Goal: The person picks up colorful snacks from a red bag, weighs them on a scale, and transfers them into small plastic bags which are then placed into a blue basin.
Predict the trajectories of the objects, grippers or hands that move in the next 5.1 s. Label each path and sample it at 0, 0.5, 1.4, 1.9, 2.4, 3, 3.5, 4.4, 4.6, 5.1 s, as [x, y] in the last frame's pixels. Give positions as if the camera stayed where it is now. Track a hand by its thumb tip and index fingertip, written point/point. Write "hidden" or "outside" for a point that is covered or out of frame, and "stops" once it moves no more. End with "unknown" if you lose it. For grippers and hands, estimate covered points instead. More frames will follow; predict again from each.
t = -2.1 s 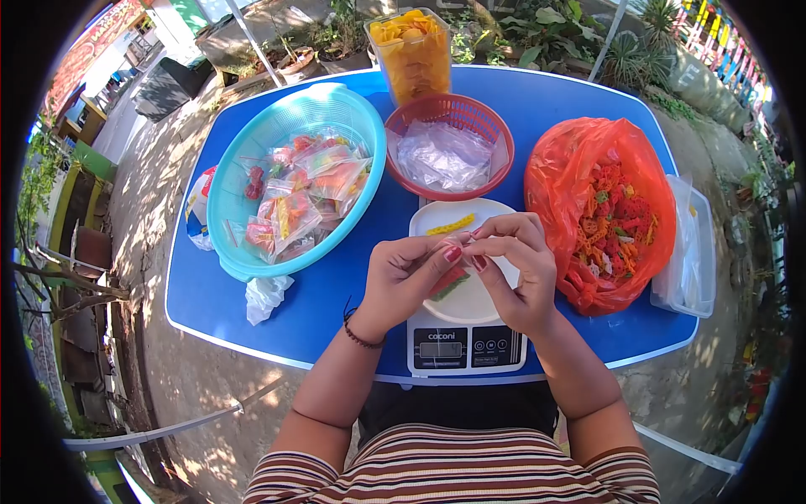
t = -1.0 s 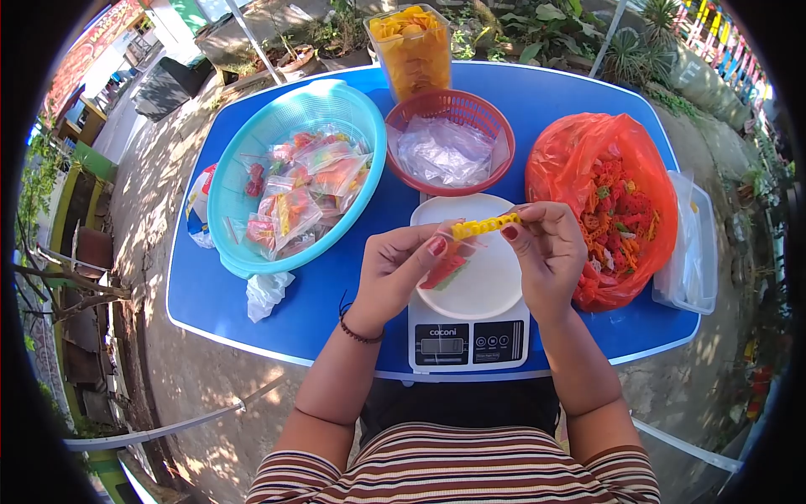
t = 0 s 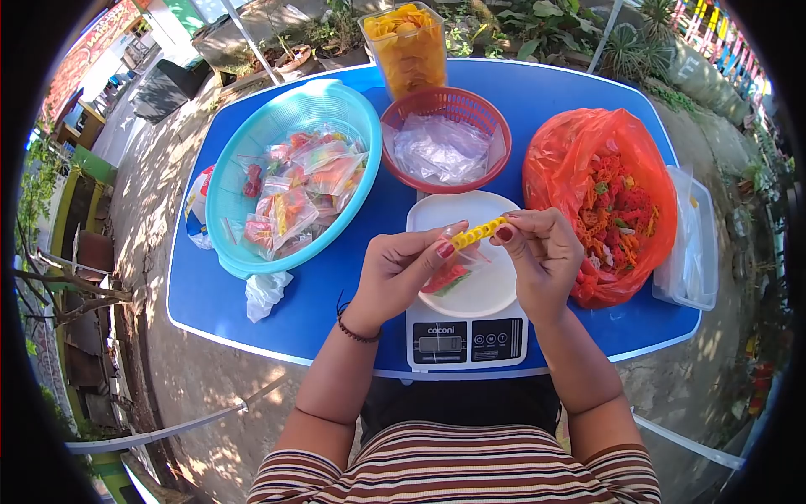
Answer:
small clear bag with red and green snacks: [450, 268] [450, 273] [446, 273] [444, 274] [455, 254] [447, 256] [323, 173] hidden hidden hidden
yellow lattice snack: [479, 232] [472, 241] [448, 251] [439, 273] [444, 255] hidden hidden hidden hidden hidden
left hand: [447, 247]/[461, 228] [449, 248]/[463, 229] [452, 255]/[463, 225] [446, 249]/[460, 225] [439, 238]/[445, 230] [437, 244]/[438, 231] [368, 214]/[288, 178] [506, 285]/[529, 262] [551, 271]/[567, 257] [544, 218]/[539, 207]
right hand: [500, 234]/[508, 224] [482, 248]/[491, 236] [461, 264]/[463, 247] [466, 264]/[465, 250] [479, 249]/[486, 243] [469, 248]/[477, 245] [352, 173]/[351, 156] [613, 179]/[609, 171] [599, 211]/[595, 203] [619, 211]/[614, 200]

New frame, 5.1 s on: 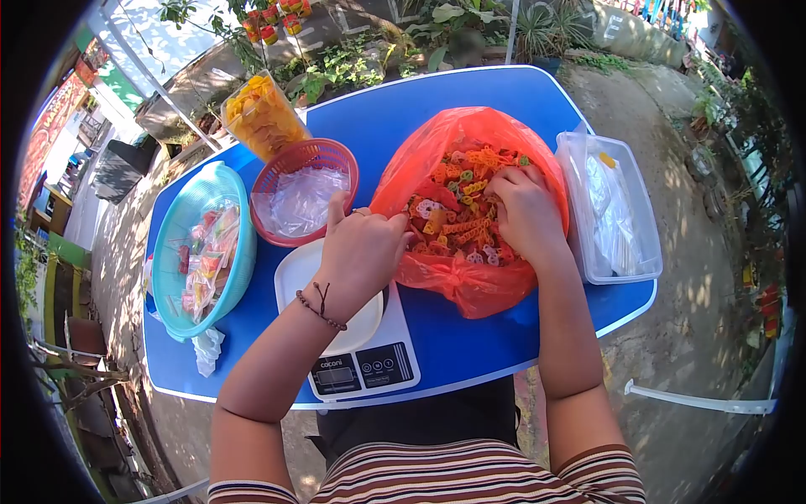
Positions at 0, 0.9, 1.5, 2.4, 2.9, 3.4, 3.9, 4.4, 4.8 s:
left hand: [400, 241]/[396, 231] [428, 223]/[414, 168] [427, 214]/[447, 183] [430, 143]/[422, 143] [427, 160]/[430, 156] [429, 217]/[431, 200] [411, 243]/[423, 211] [435, 198]/[446, 192] [437, 185]/[447, 182]
right hand: [500, 205]/[491, 196] [462, 215]/[471, 207] [478, 214]/[470, 191] [460, 216]/[461, 205] [473, 206]/[470, 193] [482, 199]/[478, 182] [485, 204]/[494, 195] [484, 195]/[494, 186] [472, 230]/[456, 174]

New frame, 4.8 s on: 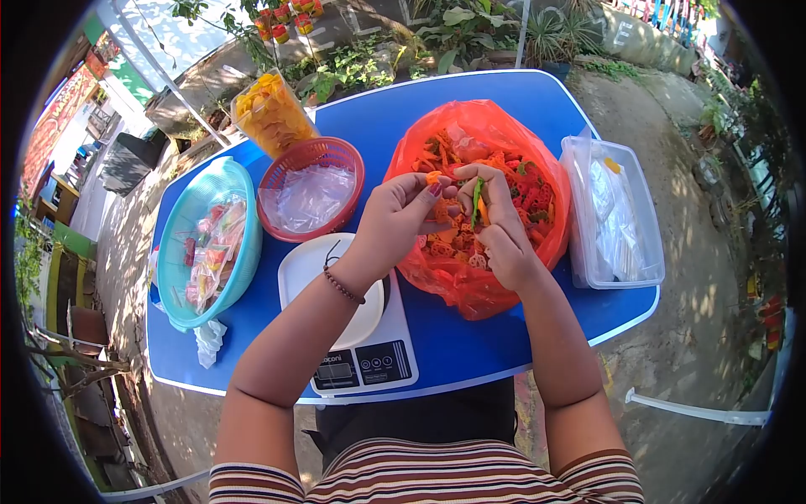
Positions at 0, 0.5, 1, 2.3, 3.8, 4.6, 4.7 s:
green lattice snack: [477, 194] [410, 231] [332, 284] stops
short orange lattice snack: [435, 180] [400, 232] [320, 281] [317, 280] [312, 273] stops
long orange lattice snack: [484, 212] [428, 251] [381, 272] [355, 302] stops
thin orange lattice snack: hidden hidden hidden hidden hidden [381, 268] [363, 276]
left hand: [440, 184]/[451, 182] [408, 247]/[413, 222] [326, 295]/[317, 261] [310, 293]/[296, 269] [468, 309]/[460, 273] [354, 285]/[356, 272] [339, 289]/[340, 277]
right hand: [474, 230]/[460, 174] [430, 258]/[400, 201] [392, 283]/[356, 248] [385, 320]/[381, 307] [478, 230]/[473, 219] [393, 272]/[399, 266] [381, 280]/[384, 272]

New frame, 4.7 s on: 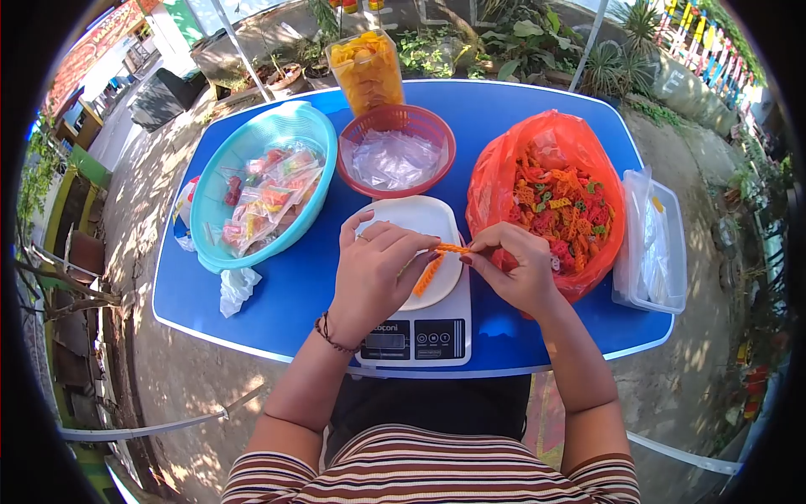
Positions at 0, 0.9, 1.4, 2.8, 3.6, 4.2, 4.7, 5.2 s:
green lattice snack: [411, 251] [411, 251] [411, 251] [411, 251] [411, 251] [411, 251] [415, 250] [421, 233]
thin orange lattice snack: [452, 248] [397, 259] [397, 259] [430, 224] [413, 240] [383, 244] [370, 242] [372, 242]
small clear zip bag: hidden hidden hidden [377, 245] [393, 252] [388, 241] [375, 238] [369, 235]
left hand: [429, 256]/[434, 244] [370, 244]/[368, 214] [364, 221]/[364, 206] [392, 249]/[392, 235] [401, 261]/[408, 246] [394, 253]/[398, 238] [376, 236]/[381, 223] [371, 231]/[376, 218]
right hand: [470, 255]/[476, 248] [398, 212]/[396, 208] [390, 191]/[393, 170] [443, 233]/[455, 214] [419, 244]/[420, 232] [420, 247]/[417, 232] [422, 259]/[417, 244] [423, 242]/[425, 231]

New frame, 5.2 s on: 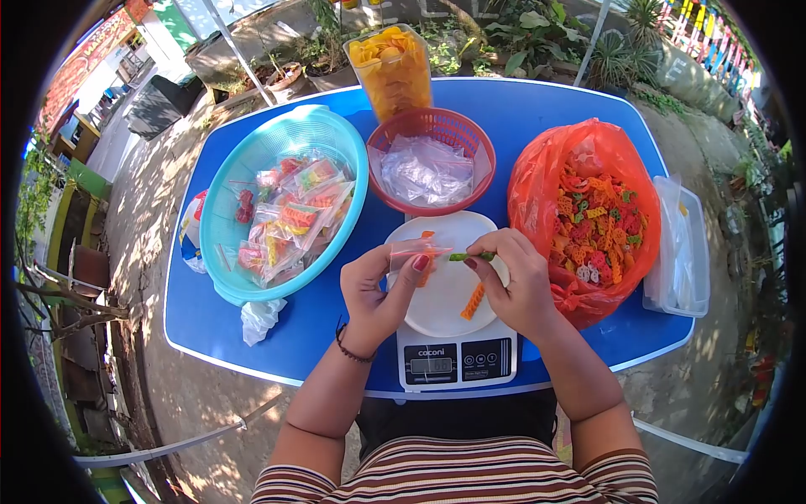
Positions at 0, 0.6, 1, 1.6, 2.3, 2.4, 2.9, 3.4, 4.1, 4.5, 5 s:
green lattice snack: [471, 256] [475, 248] [473, 255] [468, 268] [456, 274] [451, 277] [420, 273] [415, 278] [414, 287] hidden hidden
long orange lattice snack: [475, 299] [475, 299] [475, 299] [475, 299] [475, 299] [475, 299] [475, 299] [460, 287] [466, 244] [476, 250] [490, 260]
thin orange lattice snack: [423, 271] hidden hidden hidden hidden hidden [431, 291] [428, 280] [424, 288] [430, 290] hidden
small clear zip bag: [418, 262] [426, 262] [428, 269] [437, 277] [439, 279] [439, 280] [420, 275] [415, 265] [420, 275] [428, 278] [429, 281]
left hand: [421, 259]/[424, 243] [440, 268]/[438, 252] [441, 274]/[441, 262] [452, 284]/[453, 262] [455, 289]/[454, 267] [455, 289]/[454, 267] [420, 263]/[424, 246] [406, 254]/[426, 238] [418, 262]/[424, 248] [430, 269]/[431, 256] [449, 281]/[448, 265]
right hand: [472, 264]/[476, 254] [501, 256]/[500, 240] [496, 263]/[502, 247] [484, 269]/[487, 257] [474, 276]/[474, 267] [472, 280]/[467, 272] [494, 291]/[471, 280] [475, 286]/[473, 280] [474, 279]/[454, 263] [485, 256]/[476, 232] [507, 264]/[519, 239]

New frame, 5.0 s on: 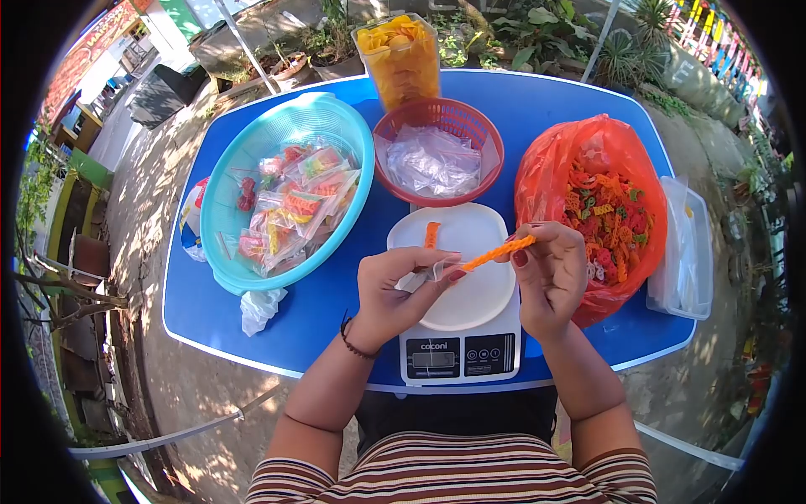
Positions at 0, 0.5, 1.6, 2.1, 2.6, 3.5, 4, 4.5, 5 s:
short orange lattice snack: [431, 237] [431, 237] [431, 237] [431, 237] [431, 237] [439, 262] [443, 273] [502, 248] [467, 264]
long orange lattice snack: [499, 253] [497, 253] [496, 253] [476, 265] [466, 272] [413, 265] [416, 259] hidden hidden
small clear zip bag: [435, 273] [436, 274] [432, 277] [436, 279] [440, 281] [403, 245] [402, 239] [444, 272] [448, 275]
right hand: [516, 257]/[529, 232] [517, 257]/[530, 230] [514, 257]/[529, 231] [491, 266]/[505, 253] [475, 280]/[480, 270] [451, 283]/[430, 259] [454, 294]/[449, 286] [509, 260]/[531, 232] [487, 272]/[494, 272]

